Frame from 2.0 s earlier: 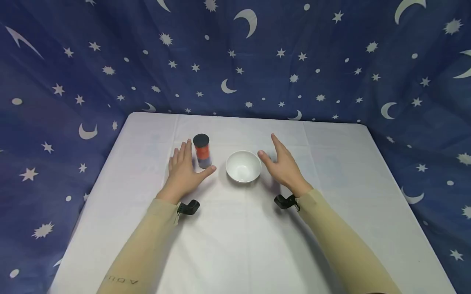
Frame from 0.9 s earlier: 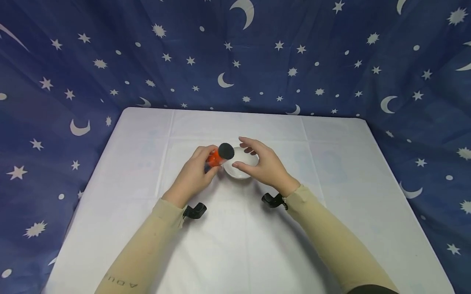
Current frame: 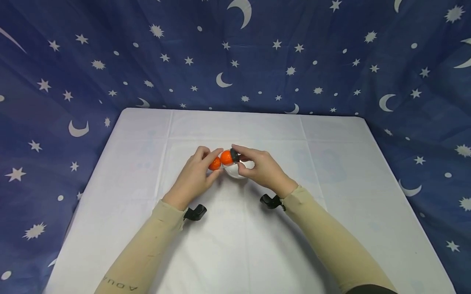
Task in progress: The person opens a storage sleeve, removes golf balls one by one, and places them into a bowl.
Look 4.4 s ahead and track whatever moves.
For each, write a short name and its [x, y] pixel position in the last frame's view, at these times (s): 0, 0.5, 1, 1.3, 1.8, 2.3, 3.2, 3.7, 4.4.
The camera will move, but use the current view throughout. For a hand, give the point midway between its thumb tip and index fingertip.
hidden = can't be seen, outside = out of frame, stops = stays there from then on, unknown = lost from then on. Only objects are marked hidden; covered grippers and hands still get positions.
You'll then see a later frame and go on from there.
clear plastic tube: [217, 163] [219, 163] [218, 163] [219, 165] [220, 167] [221, 168] [222, 175] [218, 169] [218, 171]
black round cap: [235, 155] [236, 155] [236, 154] [237, 157] [238, 159] [240, 163] [242, 170] [237, 162] [236, 163]
orange golf ball: [227, 158] [228, 157] [228, 158] [229, 159] [231, 161] [230, 165] [232, 172] [228, 165] [228, 166]
orange golf ball: [215, 163] [217, 164] [216, 165] [217, 167] [219, 168] [219, 169] [221, 175] [215, 170] [215, 171]
left hand: [222, 160] [223, 161] [223, 161] [224, 163] [225, 163] [227, 167] [229, 175] [223, 167] [223, 169]
right hand: [235, 156] [236, 155] [237, 154] [237, 156] [238, 155] [235, 165] [238, 172] [234, 163] [232, 164]

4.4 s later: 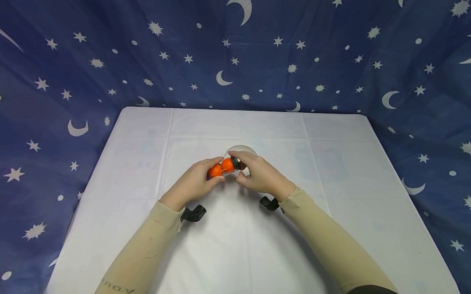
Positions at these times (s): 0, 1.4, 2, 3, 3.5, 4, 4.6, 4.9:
black round cap: [236, 163] [241, 163] [241, 160] [244, 156] [243, 160] [248, 157] [276, 154] [277, 159]
right hand: [233, 163] [235, 162] [234, 158] [238, 154] [237, 159] [243, 158] [271, 153] [272, 158]

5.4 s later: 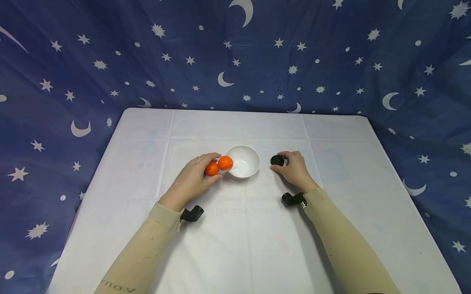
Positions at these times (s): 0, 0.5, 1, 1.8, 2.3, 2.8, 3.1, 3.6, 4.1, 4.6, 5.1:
orange golf ball: [225, 163] [226, 163] [229, 163] [230, 166] [237, 164] [237, 159] [241, 154] [243, 152] [240, 158] [237, 161] [234, 164]
orange golf ball: [212, 169] [212, 169] [214, 168] [215, 169] [221, 166] [219, 163] [209, 164] [207, 167] [203, 169] stops
right hand: [274, 161] [262, 150] [245, 157] [236, 164] [236, 164] [236, 160] [240, 155] [242, 154] [238, 159] [236, 162] [234, 165]

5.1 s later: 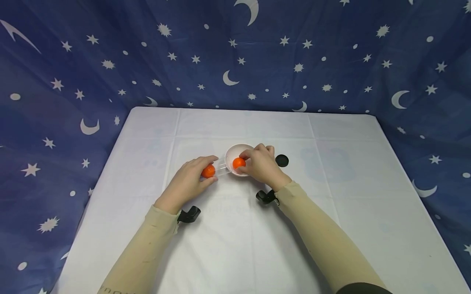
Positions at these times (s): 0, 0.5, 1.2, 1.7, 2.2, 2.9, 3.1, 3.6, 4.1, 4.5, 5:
clear plastic tube: [211, 170] [212, 170] [216, 163] [219, 162] [220, 162] [219, 162] [220, 162] [218, 162] [211, 162] stops
orange golf ball: [208, 171] [210, 172] [213, 164] [215, 163] [216, 164] [234, 161] [236, 160] [236, 159] [239, 158] [244, 153] [240, 162]
blue golf ball: hidden hidden hidden hidden hidden [217, 163] [220, 162] [219, 162] [212, 163] [200, 169] [200, 169]
left hand: [217, 169] [218, 169] [223, 162] [223, 161] [223, 162] [223, 162] [224, 162] [223, 161] [220, 161] [215, 161] [215, 162]
right hand: [238, 165] [240, 156] [241, 156] [239, 159] [238, 161] [236, 162] [236, 162] [236, 161] [240, 159] [244, 155] [240, 164]

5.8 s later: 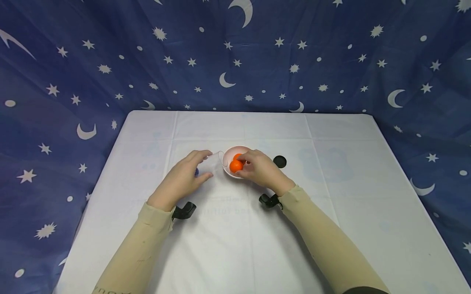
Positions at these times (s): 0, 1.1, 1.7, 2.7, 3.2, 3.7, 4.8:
clear plastic tube: [207, 166] [213, 164] [219, 166] [221, 160] [220, 161] [218, 161] [213, 162]
blue golf ball: [197, 171] [202, 172] hidden hidden [236, 160] [237, 159] [248, 161]
left hand: [211, 164] [219, 165] [225, 166] [224, 159] [224, 160] [222, 159] [216, 161]
right hand: [237, 168] [240, 158] [238, 162] [238, 160] [237, 160] [237, 159] [246, 161]

